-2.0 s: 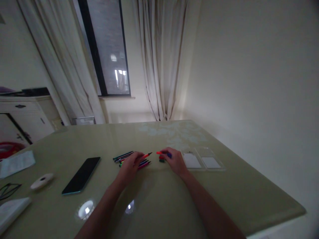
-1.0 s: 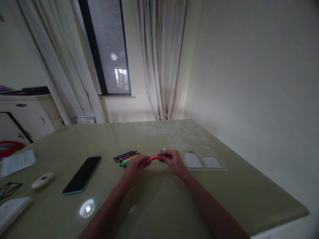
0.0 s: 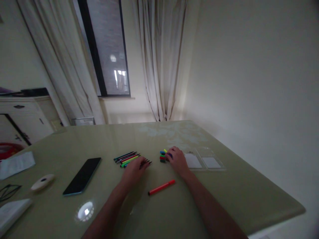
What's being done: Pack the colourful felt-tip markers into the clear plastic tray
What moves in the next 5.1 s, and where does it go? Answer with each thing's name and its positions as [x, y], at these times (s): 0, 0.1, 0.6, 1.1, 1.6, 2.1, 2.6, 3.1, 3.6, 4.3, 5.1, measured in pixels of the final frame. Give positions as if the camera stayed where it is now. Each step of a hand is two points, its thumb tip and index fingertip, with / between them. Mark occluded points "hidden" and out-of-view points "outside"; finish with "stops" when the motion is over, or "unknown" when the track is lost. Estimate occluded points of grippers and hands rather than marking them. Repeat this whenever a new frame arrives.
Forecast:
dark red marker: hidden hidden hidden hidden hidden hidden hidden hidden [141, 159] [148, 159] [162, 176]
magenta marker: [143, 168] [143, 168] [145, 168] [148, 168] [146, 161] [128, 155] [145, 167] [141, 169] stops
left hand: [148, 165]/[147, 167] [143, 162]/[142, 164] [145, 168]/[143, 169] [147, 168]/[147, 169] [146, 160]/[147, 162] [130, 155]/[131, 155] [145, 165]/[145, 166] [126, 159]/[127, 160] [138, 158]/[140, 158] [145, 160]/[147, 160] [160, 178]/[159, 179]
right hand: [167, 154]/[166, 155] [169, 153]/[167, 154] [168, 153]/[167, 154] [164, 156]/[165, 158] [159, 156]/[158, 156] [163, 156]/[161, 157] [164, 157]/[162, 158] [163, 157]/[162, 157] [160, 155]/[159, 156] [157, 157]/[156, 158] [161, 155]/[160, 156]

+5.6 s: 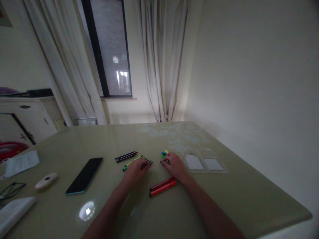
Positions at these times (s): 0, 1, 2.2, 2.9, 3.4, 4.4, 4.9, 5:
dark green marker: [125, 155] [126, 153] [149, 157] [153, 162] [158, 181] stops
bright green marker: [133, 164] [133, 164] [133, 164] [133, 164] [133, 164] [135, 162] [148, 161] [150, 161]
left hand: [148, 166]/[149, 168] [123, 155]/[124, 154] [144, 158]/[146, 156] [152, 165]/[152, 164] [155, 172]/[153, 177] [132, 162]/[133, 163] [145, 162]/[146, 162] [146, 162]/[146, 162]
right hand: [163, 162]/[163, 162] [162, 161]/[161, 160] [162, 154]/[161, 153] [160, 156]/[159, 157] [165, 157]/[163, 157] [161, 157]/[160, 157] [158, 157]/[157, 158] [157, 159]/[156, 159]

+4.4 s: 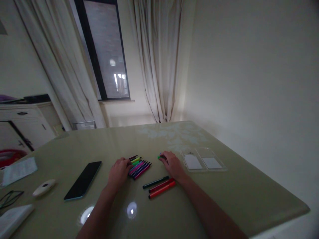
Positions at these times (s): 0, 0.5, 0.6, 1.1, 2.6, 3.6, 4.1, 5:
bright green marker: [134, 164] [147, 162] [149, 163] [150, 163] [154, 181] stops
pink marker: [137, 167] hidden hidden hidden [140, 163] [154, 165] [152, 173] [152, 173]
left hand: [131, 164]/[132, 165] [144, 164]/[145, 163] [145, 164]/[146, 164] [148, 165]/[149, 165] [139, 164]/[139, 165] [151, 167]/[151, 168] [135, 163]/[137, 164] [123, 161]/[124, 161]
right hand: [160, 158]/[159, 158] [157, 158]/[156, 159] [156, 160]/[155, 160] [156, 160]/[155, 160] [162, 155]/[162, 156] [162, 154]/[160, 157] [170, 163]/[169, 163] [168, 161]/[166, 161]

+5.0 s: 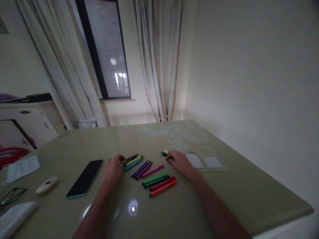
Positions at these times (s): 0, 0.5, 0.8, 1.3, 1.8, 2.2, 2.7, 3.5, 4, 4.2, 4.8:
brown marker: [129, 159] [148, 158] [151, 159] [155, 161] [155, 175] stops
black marker: [127, 162] [127, 162] [127, 162] [127, 162] [128, 161] [128, 160] [143, 157] [149, 159] [151, 161] [152, 160] [157, 175]
left hand: [124, 159]/[125, 159] [142, 159]/[144, 158] [144, 160]/[146, 159] [150, 164]/[152, 164] [142, 164]/[143, 165] [123, 161]/[124, 162] [138, 159]/[141, 158] [144, 161]/[146, 159] [147, 161]/[148, 160] [148, 161]/[149, 160] [153, 169]/[153, 171]
right hand: [169, 160]/[167, 160] [162, 156]/[160, 156] [160, 157]/[159, 157] [163, 153]/[162, 155] [168, 156]/[166, 154] [167, 158]/[166, 157] [163, 154]/[161, 154] [161, 155]/[160, 155] [159, 160]/[158, 160] [160, 158]/[159, 158] [172, 153]/[170, 153]

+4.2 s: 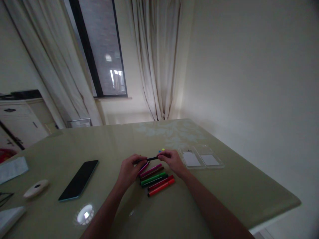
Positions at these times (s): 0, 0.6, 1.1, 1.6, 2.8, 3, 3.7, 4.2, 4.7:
black marker: [150, 159] [154, 174] [153, 177] stops
dark purple marker: hidden hidden [140, 169] [146, 162] [152, 173] stops
dark blue marker: [138, 168] [138, 168] [138, 168] hidden hidden [142, 165] [147, 160] [151, 161] [151, 171]
left hand: [146, 161]/[147, 159] [150, 168]/[150, 171] [135, 166]/[135, 168] [143, 163]/[145, 163] [148, 166]/[149, 167] [140, 165]/[141, 166] [143, 161]/[144, 161] [146, 163]/[149, 163] [146, 166]/[146, 169]
right hand: [157, 157]/[157, 157] [169, 152]/[168, 152] [167, 156]/[167, 156] [158, 157]/[156, 157] [164, 152]/[162, 152] [169, 154]/[167, 154] [159, 156]/[156, 155] [158, 157]/[156, 157] [167, 152]/[164, 150]

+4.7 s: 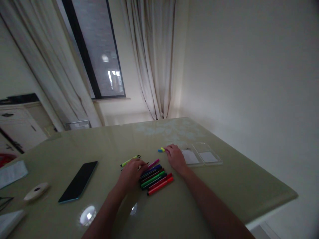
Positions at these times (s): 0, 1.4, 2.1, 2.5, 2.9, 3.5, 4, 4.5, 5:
light blue marker: hidden [147, 160] [150, 168] [146, 171] stops
yellow marker: [130, 161] [130, 161] [130, 161] [130, 161] [132, 160] [144, 157] [143, 156] [148, 158] [149, 167]
left hand: [145, 166]/[146, 168] [142, 162]/[144, 162] [146, 166]/[146, 167] [136, 173]/[135, 170] [129, 160]/[130, 161] [139, 159]/[141, 160] [139, 158]/[141, 158] [143, 160]/[144, 160] [141, 167]/[139, 167]
right hand: [166, 150]/[163, 149] [156, 156]/[155, 155] [167, 150]/[163, 148] [165, 155]/[162, 155] [161, 153]/[159, 152] [158, 152]/[156, 152] [158, 151]/[157, 150] [156, 154]/[155, 154] [169, 151]/[167, 150]

